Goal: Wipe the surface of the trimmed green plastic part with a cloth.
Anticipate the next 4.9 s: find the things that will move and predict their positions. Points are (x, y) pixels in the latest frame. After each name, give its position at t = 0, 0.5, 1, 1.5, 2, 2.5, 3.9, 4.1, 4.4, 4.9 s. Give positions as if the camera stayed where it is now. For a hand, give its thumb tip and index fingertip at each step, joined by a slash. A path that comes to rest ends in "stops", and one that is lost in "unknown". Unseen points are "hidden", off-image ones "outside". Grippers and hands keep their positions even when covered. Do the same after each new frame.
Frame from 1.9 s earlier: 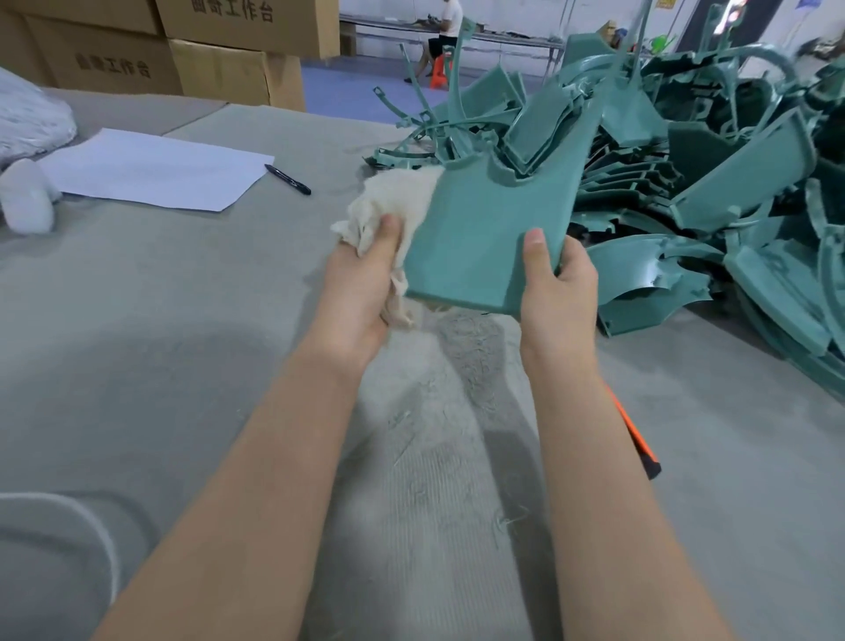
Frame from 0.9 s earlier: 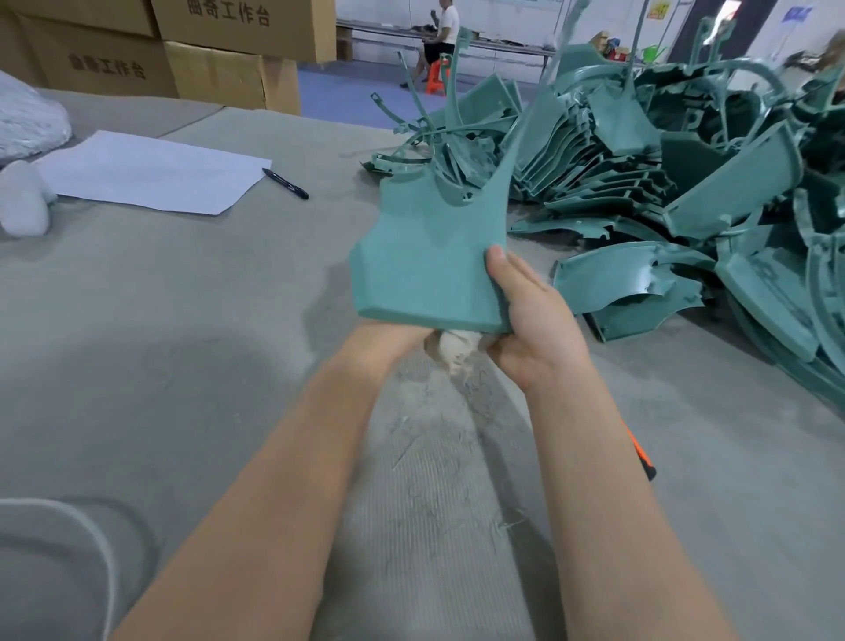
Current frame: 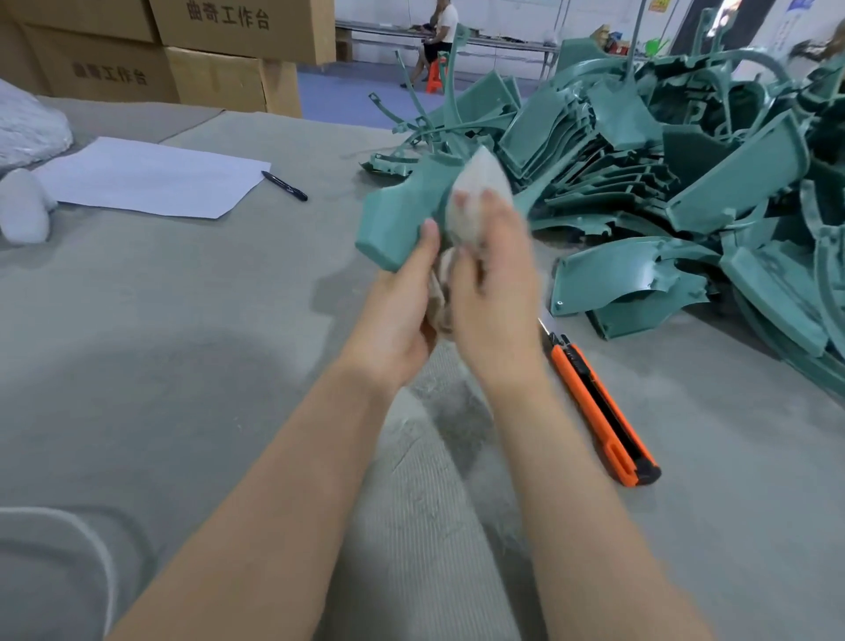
green plastic part: (425, 211) (410, 217) (440, 232) (423, 211) (418, 206) (446, 260) (405, 299) (406, 296) (397, 298) (425, 267)
off-white cloth: (469, 205) (457, 210) (524, 247) (463, 234) (455, 226) (552, 252) (636, 245) (603, 247) (637, 264) (513, 218)
left hand: (435, 227)/(465, 227) (384, 209)/(441, 213) (414, 213)/(444, 214) (394, 200)/(454, 208) (378, 200)/(442, 197) (412, 251)/(417, 234) (387, 290)/(395, 271) (384, 289)/(391, 267) (373, 286)/(390, 269) (405, 229)/(418, 231)
right hand: (465, 242)/(464, 191) (445, 245)/(440, 203) (567, 176)/(552, 187) (450, 249)/(440, 243) (448, 240)/(458, 211) (572, 225)/(561, 227) (674, 236)/(658, 224) (642, 220)/(638, 209) (661, 258)/(640, 271) (537, 209)/(563, 174)

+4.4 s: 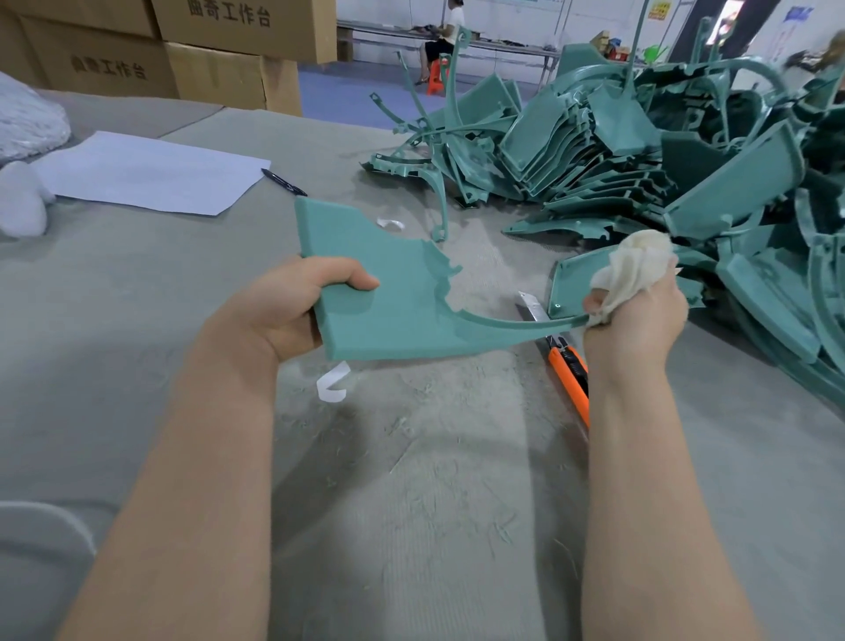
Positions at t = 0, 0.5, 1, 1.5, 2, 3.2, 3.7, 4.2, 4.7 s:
green plastic part: (396, 297) (424, 267) (434, 229) (482, 243) (455, 222) (429, 232) (430, 233) (405, 239) (410, 230)
off-white cloth: (634, 268) (512, 220) (466, 242) (534, 243) (497, 197) (565, 269) (543, 272) (509, 236) (452, 220)
left hand: (372, 285)/(389, 269) (405, 229)/(418, 231) (432, 209)/(474, 219) (497, 232)/(521, 259) (476, 226)/(500, 237) (359, 182)/(357, 151) (342, 197)/(390, 197) (361, 189)/(394, 196) (381, 187)/(437, 203)
right hand: (657, 263)/(637, 275) (537, 211)/(562, 178) (475, 275)/(468, 219) (532, 258)/(535, 251) (480, 215)/(479, 202) (606, 250)/(604, 250) (580, 254)/(587, 243) (582, 206)/(578, 197) (452, 249)/(445, 247)

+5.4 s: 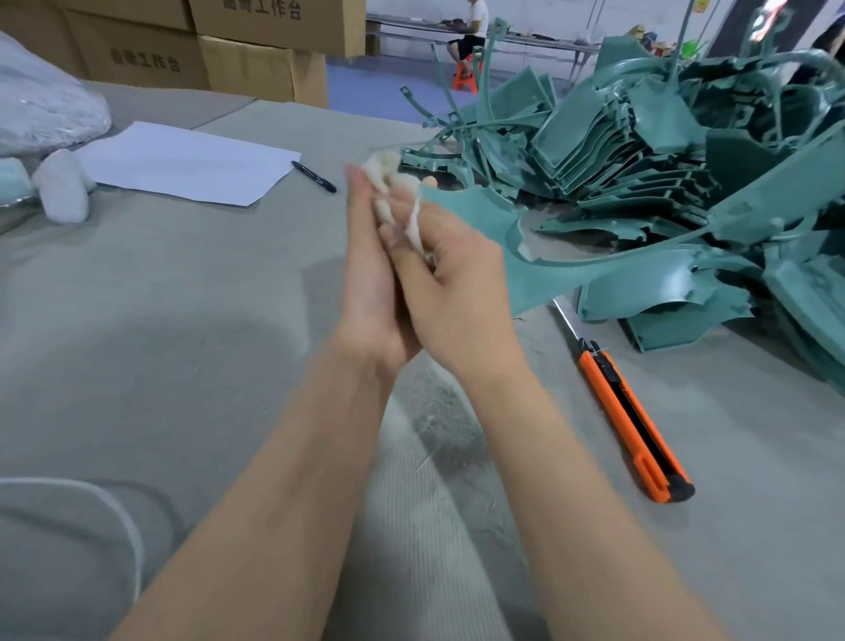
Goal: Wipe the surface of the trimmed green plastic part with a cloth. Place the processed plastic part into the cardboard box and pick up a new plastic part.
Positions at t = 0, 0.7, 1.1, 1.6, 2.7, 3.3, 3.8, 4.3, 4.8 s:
green plastic part: (488, 231) (525, 279) (448, 217) (414, 214) (458, 263) (488, 271) (403, 199) (16, 123) hidden
off-white cloth: (393, 196) (393, 182) (369, 259) (497, 270) (600, 250) (595, 285) (569, 293) (203, 330) hidden
left hand: (360, 171)/(429, 203) (374, 184)/(442, 167) (331, 182)/(380, 236) (366, 190)/(390, 181) (435, 224)/(435, 222) (458, 248)/(465, 238) (370, 188)/(373, 175) outside unknown
right hand: (395, 229)/(390, 219) (392, 223)/(375, 175) (401, 269)/(399, 281) (503, 239)/(486, 243) (618, 231)/(624, 217) (626, 266)/(665, 271) (601, 248)/(572, 273) (178, 200)/(162, 217) unknown

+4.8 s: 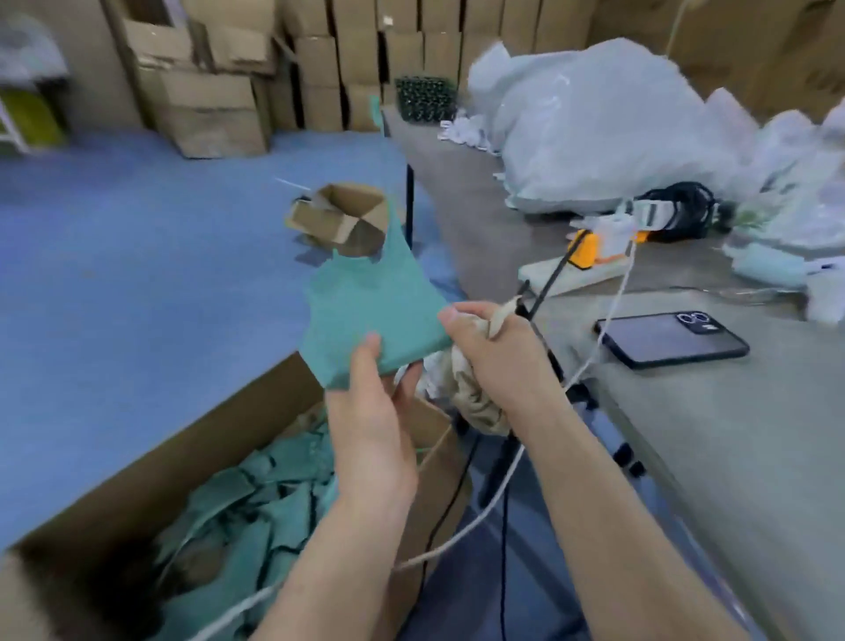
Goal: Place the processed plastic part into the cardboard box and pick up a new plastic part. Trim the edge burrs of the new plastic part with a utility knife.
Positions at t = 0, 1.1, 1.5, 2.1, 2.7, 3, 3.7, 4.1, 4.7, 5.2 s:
off-white cloth: (469, 381) hidden hidden outside outside stops

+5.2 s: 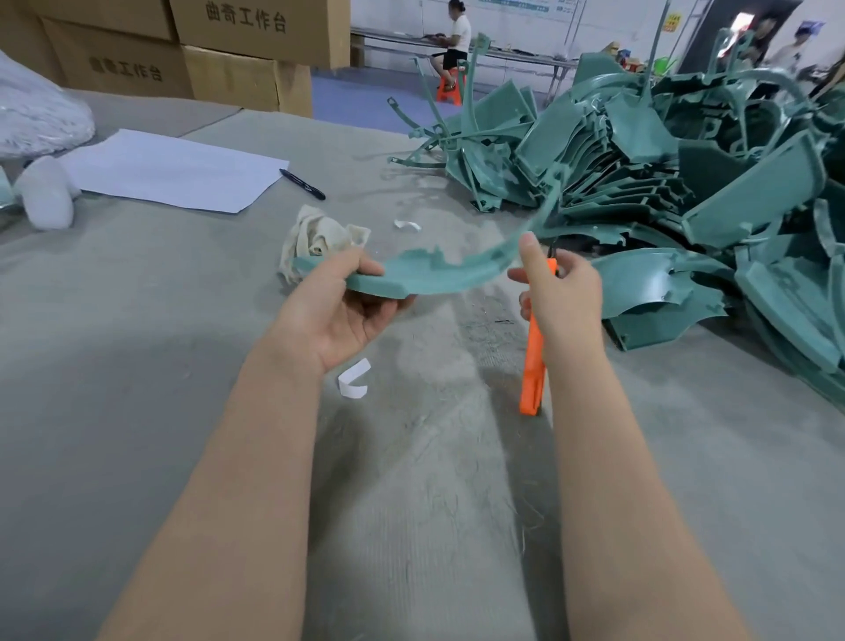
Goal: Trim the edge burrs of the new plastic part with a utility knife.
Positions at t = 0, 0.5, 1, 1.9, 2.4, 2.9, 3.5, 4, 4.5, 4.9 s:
green plastic part: (416, 274) (433, 274) (393, 278) (404, 274) (406, 256) (391, 237) (399, 241) (393, 243) (381, 240) (420, 226)
orange utility knife: (539, 330) (518, 332) (584, 270) (536, 270) (471, 282) (409, 297) (469, 282) (422, 304) (502, 301) (510, 310)
left hand: (382, 273)/(393, 269) (429, 274)/(430, 266) (349, 280)/(366, 272) (362, 282)/(391, 271) (373, 267)/(391, 255) (370, 255)/(388, 241) (384, 252)/(389, 243) (378, 254)/(391, 239) (376, 250)/(387, 239) (455, 235)/(463, 233)
right hand: (522, 233)/(532, 254) (498, 250)/(504, 272) (561, 238)/(572, 217) (506, 234)/(523, 291) (442, 253)/(473, 307) (387, 263)/(417, 316) (458, 239)/(468, 294) (401, 264)/(429, 317) (479, 235)/(483, 268) (471, 262)/(484, 269)

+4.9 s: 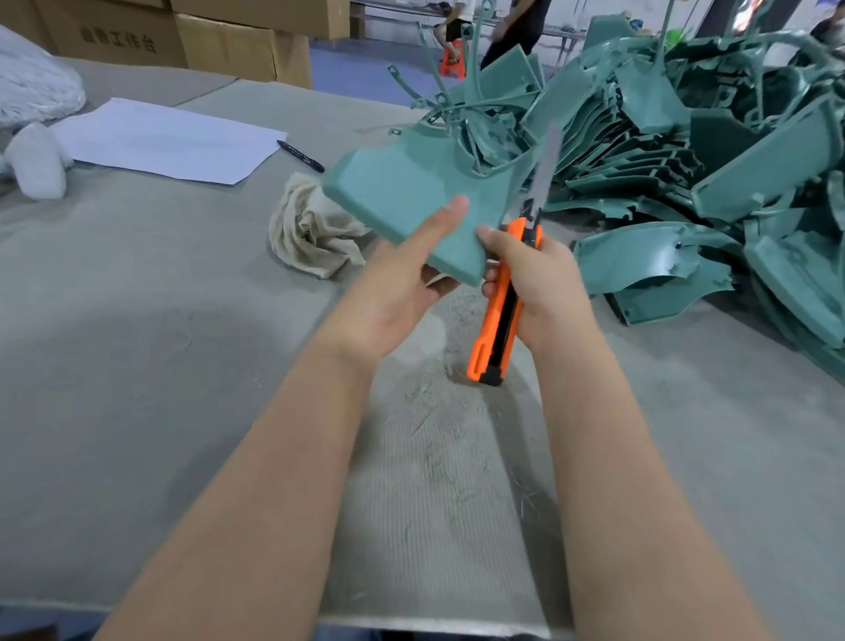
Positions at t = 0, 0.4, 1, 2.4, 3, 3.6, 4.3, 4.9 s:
green plastic part: (422, 192) (453, 255) (427, 229) (412, 224) (405, 209) (403, 218) (400, 202) (396, 205)
orange utility knife: (515, 271) (543, 275) (573, 269) (526, 253) (419, 273) (510, 250) (404, 284) (470, 250)
left hand: (458, 202)/(467, 202) (419, 249)/(431, 248) (392, 236)/(395, 230) (395, 248)/(403, 225) (376, 229)/(389, 215) (389, 235)/(409, 217) (361, 216)/(391, 204) (381, 225)/(403, 206)
right hand: (474, 233)/(488, 240) (502, 237)/(512, 247) (548, 249)/(553, 239) (507, 193)/(513, 266) (381, 249)/(426, 300) (488, 197)/(499, 268) (359, 269)/(381, 317) (440, 206)/(461, 274)

